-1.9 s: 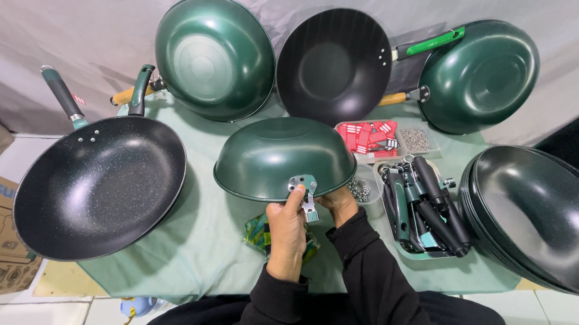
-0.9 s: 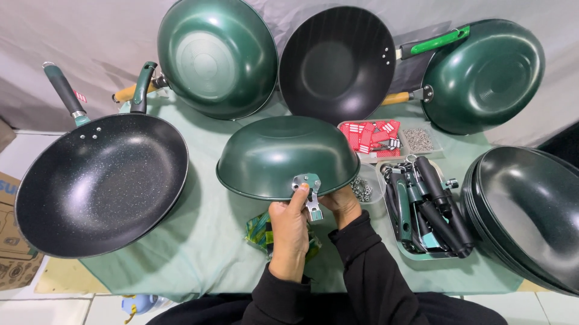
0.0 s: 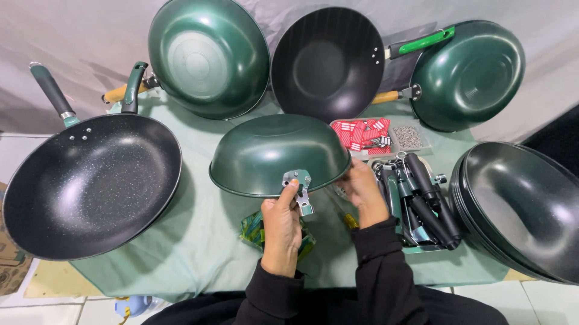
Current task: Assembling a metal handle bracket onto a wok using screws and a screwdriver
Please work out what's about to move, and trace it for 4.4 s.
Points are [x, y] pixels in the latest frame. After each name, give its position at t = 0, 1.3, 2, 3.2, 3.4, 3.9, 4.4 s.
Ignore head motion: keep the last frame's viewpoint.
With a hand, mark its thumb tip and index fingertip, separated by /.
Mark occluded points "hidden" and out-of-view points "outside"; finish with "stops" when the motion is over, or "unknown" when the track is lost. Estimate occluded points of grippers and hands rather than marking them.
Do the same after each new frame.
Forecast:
small silver nut: hidden hidden hidden hidden [372, 138] [298, 175] hidden
right hand: [334, 166]/[335, 160] [352, 180]/[351, 181] [353, 171]/[356, 174] [356, 165]/[359, 166] [362, 140]/[364, 142] [300, 173]/[298, 174] [299, 176]/[303, 179]

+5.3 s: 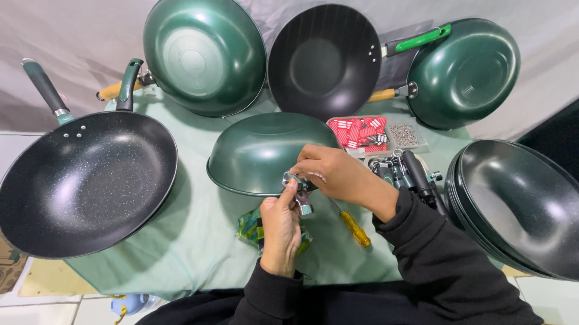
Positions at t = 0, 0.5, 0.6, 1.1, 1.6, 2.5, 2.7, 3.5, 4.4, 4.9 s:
right hand: [299, 171]/[300, 174] [297, 176]/[302, 174] [297, 176]/[303, 174] [298, 175]/[301, 174] [302, 173]/[304, 173] [296, 173]/[301, 175] [297, 171]/[303, 175] [301, 173]/[301, 175] [304, 167]/[306, 163] [299, 173]/[302, 173]

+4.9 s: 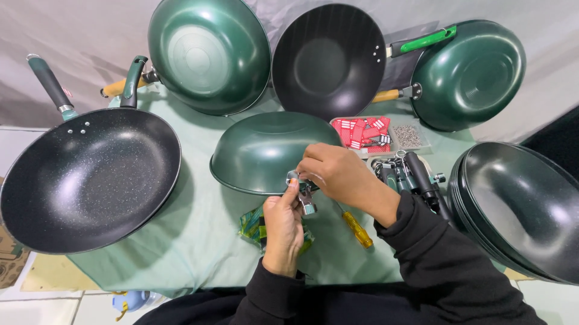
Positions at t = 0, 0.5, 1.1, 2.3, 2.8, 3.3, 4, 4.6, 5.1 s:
right hand: [302, 172]/[306, 172] [307, 163]/[309, 164] [302, 171]/[307, 172] [300, 170]/[309, 171] [305, 168]/[303, 173] [302, 171]/[306, 170] [306, 166]/[304, 174] [306, 159]/[310, 161] [306, 165]/[304, 173]

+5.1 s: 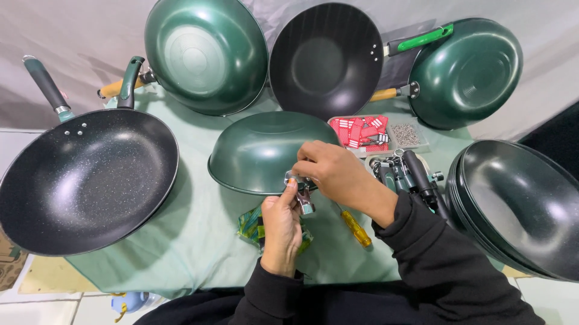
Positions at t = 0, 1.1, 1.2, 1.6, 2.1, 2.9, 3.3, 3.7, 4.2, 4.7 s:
left hand: [295, 182]/[297, 187] [296, 184]/[296, 193] [296, 185]/[297, 190] [295, 183]/[296, 191] [297, 184]/[297, 189] [296, 185]/[296, 190] [294, 186]/[293, 191] [295, 183]/[295, 189] [291, 184]/[295, 185] [286, 182]/[286, 184]
right hand: [304, 164]/[302, 172] [304, 166]/[301, 173] [303, 165]/[301, 172] [299, 167]/[302, 170] [307, 159]/[309, 163] [299, 166]/[306, 169] [299, 172]/[308, 171] [354, 129]/[357, 129] [344, 170]/[345, 170] [344, 171]/[348, 177]

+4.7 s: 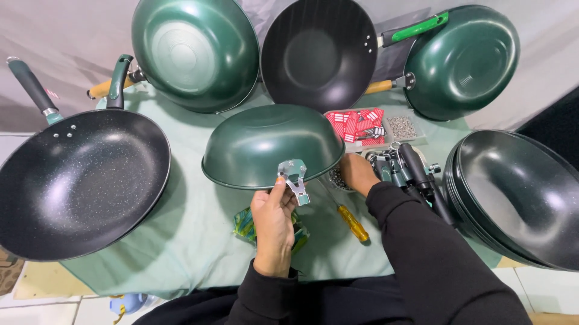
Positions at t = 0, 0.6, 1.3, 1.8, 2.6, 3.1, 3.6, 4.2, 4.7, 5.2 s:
right hand: [342, 167]/[346, 172] [340, 171]/[347, 175] [297, 213]/[303, 206] [289, 210]/[298, 201] [324, 242]/[327, 233] [338, 239]/[336, 233] [300, 202]/[299, 199] [349, 174]/[347, 175] [336, 176]/[335, 177] [340, 170]/[343, 164]

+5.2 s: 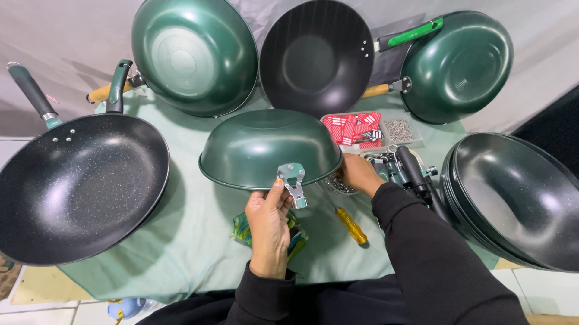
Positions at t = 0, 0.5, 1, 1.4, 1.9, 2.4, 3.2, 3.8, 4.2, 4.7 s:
small silver nut: hidden hidden hidden [365, 137] [282, 174] [282, 177] stops
right hand: [338, 172]/[341, 166] [336, 172]/[340, 173] [334, 177]/[341, 173] [360, 135]/[362, 137] [288, 172]/[285, 174] [284, 175]/[283, 177] [284, 179]/[291, 175] stops

